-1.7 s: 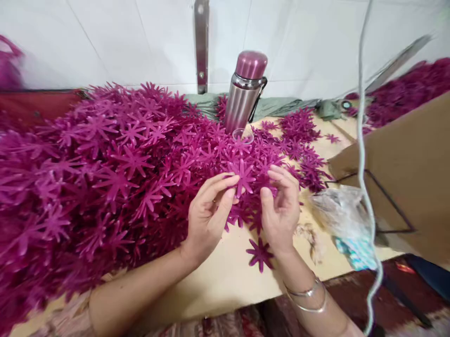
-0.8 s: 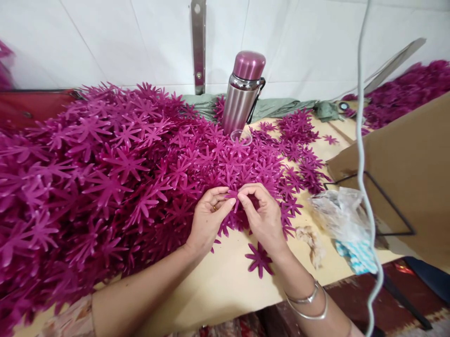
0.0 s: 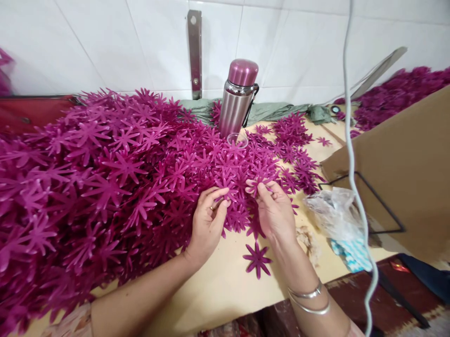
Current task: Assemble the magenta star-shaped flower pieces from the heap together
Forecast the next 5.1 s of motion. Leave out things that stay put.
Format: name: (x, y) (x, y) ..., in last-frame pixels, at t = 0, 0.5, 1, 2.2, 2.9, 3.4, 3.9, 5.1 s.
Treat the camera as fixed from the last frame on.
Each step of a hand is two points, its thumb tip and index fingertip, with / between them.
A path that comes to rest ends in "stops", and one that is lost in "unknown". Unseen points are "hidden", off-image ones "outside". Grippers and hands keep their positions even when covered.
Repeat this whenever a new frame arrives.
magenta flower sprig: (229, 190) (225, 189) (233, 187) (231, 195) (228, 189) (232, 198) (232, 199) (234, 195)
magenta star-shaped flower piece: (255, 186) (236, 199) hidden hidden hidden hidden hidden hidden
magenta star-shaped flower piece: hidden hidden hidden hidden (257, 186) (241, 198) (236, 199) (234, 195)
left hand: (226, 201)/(228, 189) (230, 201)/(219, 178) (228, 210)/(230, 187) (226, 197)/(226, 198) (226, 201)/(229, 193) (230, 201)/(233, 195) (230, 199)/(229, 201) (228, 203)/(227, 189)
right hand: (257, 182)/(259, 184) (235, 196)/(245, 204) (251, 193)/(253, 182) (242, 193)/(240, 198) (258, 183)/(257, 187) (236, 196)/(241, 206) (240, 193)/(249, 208) (242, 195)/(244, 188)

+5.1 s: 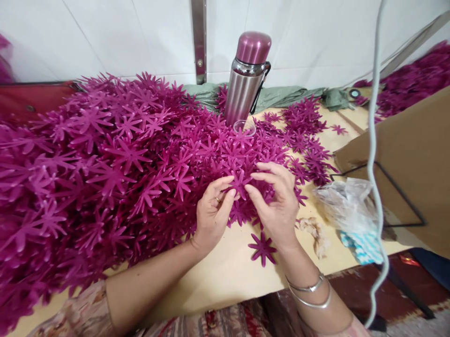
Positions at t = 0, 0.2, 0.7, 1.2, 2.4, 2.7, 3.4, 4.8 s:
magenta flower sprig: (240, 183) (237, 184) (238, 188) (239, 190) (230, 178) (231, 182) (233, 181) (220, 174)
magenta star-shaped flower piece: hidden hidden hidden hidden (252, 183) (242, 193) hidden hidden
left hand: (234, 192)/(233, 178) (238, 192)/(228, 176) (236, 190)/(236, 188) (236, 190)/(235, 190) (230, 188)/(216, 164) (235, 190)/(218, 164) (237, 193)/(219, 166) (221, 176)/(215, 168)
right hand: (248, 184)/(251, 176) (241, 187)/(240, 184) (244, 188)/(240, 190) (243, 187)/(241, 192) (251, 179)/(252, 187) (235, 192)/(249, 198) (244, 186)/(248, 174) (227, 175)/(228, 176)

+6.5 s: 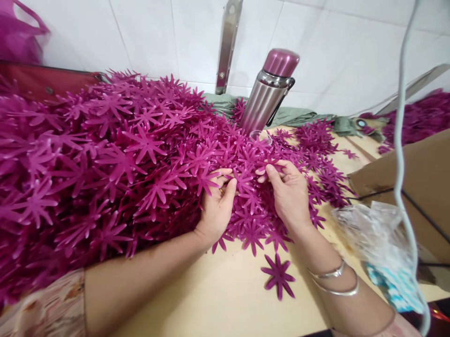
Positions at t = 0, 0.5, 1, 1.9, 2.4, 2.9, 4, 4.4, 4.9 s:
left hand: (237, 179)/(232, 174) (238, 179)/(233, 173) (243, 179)/(240, 175) (244, 180)/(241, 182) (238, 178)/(237, 179) (242, 179)/(239, 176) (243, 178)/(240, 183) (237, 172)/(232, 178) (243, 180)/(240, 173)
right hand: (266, 165)/(267, 163) (245, 180)/(246, 177) (253, 174)/(257, 171) (262, 170)/(252, 177) (270, 165)/(270, 153) (249, 177)/(250, 178) (264, 166)/(252, 165) (264, 164)/(262, 158) (262, 166)/(265, 173)

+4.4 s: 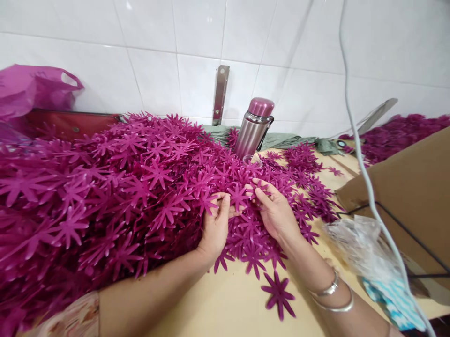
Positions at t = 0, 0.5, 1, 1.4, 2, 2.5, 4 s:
left hand: (232, 193)/(229, 198) (238, 200)/(235, 194) (235, 198)/(234, 201) (232, 196)/(231, 201) (233, 196)/(232, 202) (237, 199)/(236, 200) (242, 203)/(238, 196)
right hand: (255, 186)/(254, 180) (254, 188)/(257, 193) (244, 194)/(253, 202) (255, 188)/(256, 191) (258, 185)/(253, 196) (245, 197)/(245, 196) (249, 194)/(253, 192)

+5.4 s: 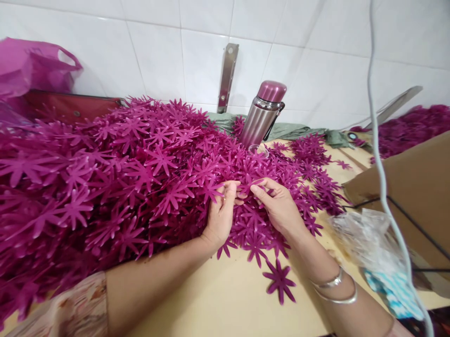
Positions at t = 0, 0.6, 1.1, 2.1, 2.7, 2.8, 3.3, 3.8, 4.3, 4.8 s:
magenta flower sprig: (245, 186) (243, 175) (248, 184) (256, 181) (251, 179) (252, 180) (250, 190) (248, 186) stops
left hand: (238, 184)/(240, 185) (245, 192)/(234, 173) (248, 194)/(241, 181) (252, 202)/(257, 188) (248, 196)/(238, 172) (247, 195)/(238, 172) (251, 196)/(249, 192) (246, 191)/(245, 195) stops
right hand: (250, 186)/(251, 191) (268, 176)/(264, 169) (254, 183)/(256, 177) (268, 177)/(263, 176) (268, 175)/(265, 176) (265, 176)/(264, 174) (253, 184)/(254, 192) (261, 180)/(255, 179) (248, 190)/(251, 177) (248, 191)/(251, 175)

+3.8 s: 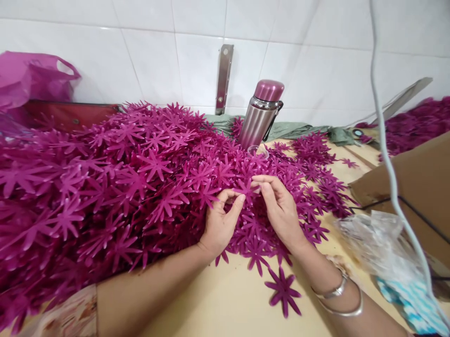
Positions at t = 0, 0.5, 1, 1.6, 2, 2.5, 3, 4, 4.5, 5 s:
right hand: (259, 184)/(254, 182) (246, 194)/(249, 180) (247, 195)/(250, 177) (245, 199)/(249, 182) (242, 203)/(245, 180) (248, 195)/(247, 181) (261, 150)/(256, 151) (258, 150)/(255, 153) (266, 211)/(253, 196) (252, 219)/(244, 197)

